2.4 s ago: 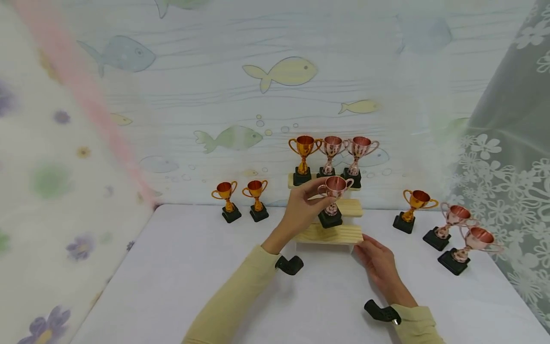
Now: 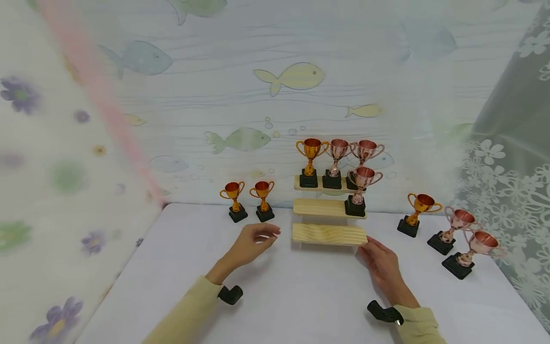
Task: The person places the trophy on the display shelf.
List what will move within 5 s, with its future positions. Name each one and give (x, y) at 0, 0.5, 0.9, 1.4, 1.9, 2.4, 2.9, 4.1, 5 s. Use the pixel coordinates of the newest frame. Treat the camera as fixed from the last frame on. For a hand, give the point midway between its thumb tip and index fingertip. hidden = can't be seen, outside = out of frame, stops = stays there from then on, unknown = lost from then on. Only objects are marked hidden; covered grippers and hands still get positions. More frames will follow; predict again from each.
gold trophy cup with black base: (235, 202) (235, 202) (235, 202) (235, 202) (232, 200) (232, 200) (230, 201) (246, 221) (314, 196)
left hand: (276, 233) (222, 236) (215, 226) (229, 202) (224, 194) (228, 190) (228, 190) (243, 208) (314, 183)

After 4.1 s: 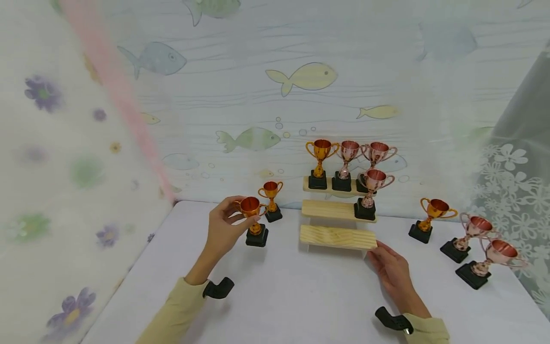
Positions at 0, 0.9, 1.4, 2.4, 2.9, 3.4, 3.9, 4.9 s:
gold trophy cup with black base: (253, 221) (323, 198) (339, 194) stops
left hand: (251, 208) (323, 185) (342, 179) (344, 178) (310, 210) (267, 237) (241, 210) (271, 185)

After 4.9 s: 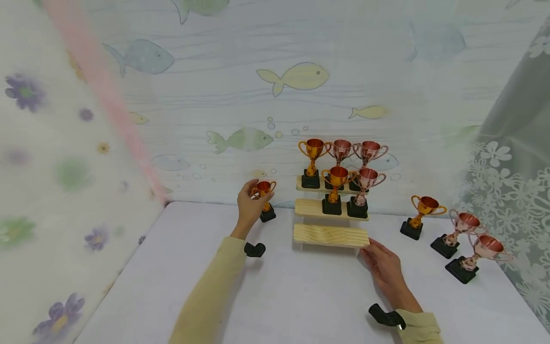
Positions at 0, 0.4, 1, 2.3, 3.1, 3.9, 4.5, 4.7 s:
gold trophy cup with black base: (266, 201) (266, 200) (267, 200) (305, 192) (309, 189) stops
left hand: (264, 185) (264, 188) (261, 186) (307, 178) (311, 174) (278, 219) (288, 230) (291, 230)

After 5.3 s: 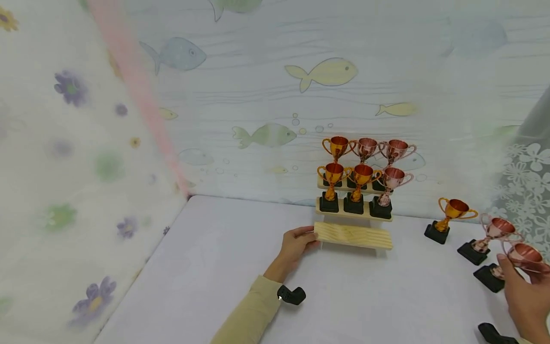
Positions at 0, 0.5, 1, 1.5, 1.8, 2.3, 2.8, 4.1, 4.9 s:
rose-gold trophy cup with black base: (508, 267) (507, 270) (454, 263) (389, 244) (367, 228) (341, 218) (330, 215) stops
right hand: (517, 252) (527, 256) (455, 251) (386, 233) (367, 219) (339, 210) (328, 206) (487, 219) (501, 223)

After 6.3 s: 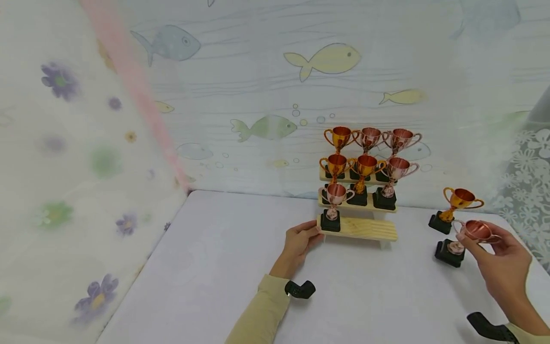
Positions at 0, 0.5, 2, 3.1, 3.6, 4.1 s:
rose-gold trophy cup with black base: (462, 243) (437, 237) (363, 208) stops
right hand: (469, 228) (436, 228) (361, 195) (462, 199) (469, 195) (453, 199)

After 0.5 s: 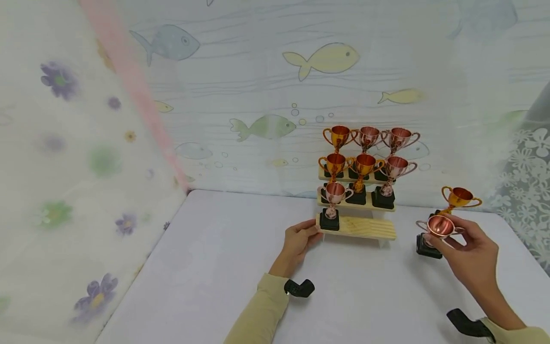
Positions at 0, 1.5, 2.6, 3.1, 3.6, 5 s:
rose-gold trophy cup with black base: (435, 236) (361, 207) stops
gold trophy cup with black base: (452, 207) (452, 207) (452, 207) (449, 209) (449, 211) (390, 211)
right hand: (434, 227) (360, 194) (460, 198) (467, 194) (451, 198) (389, 198)

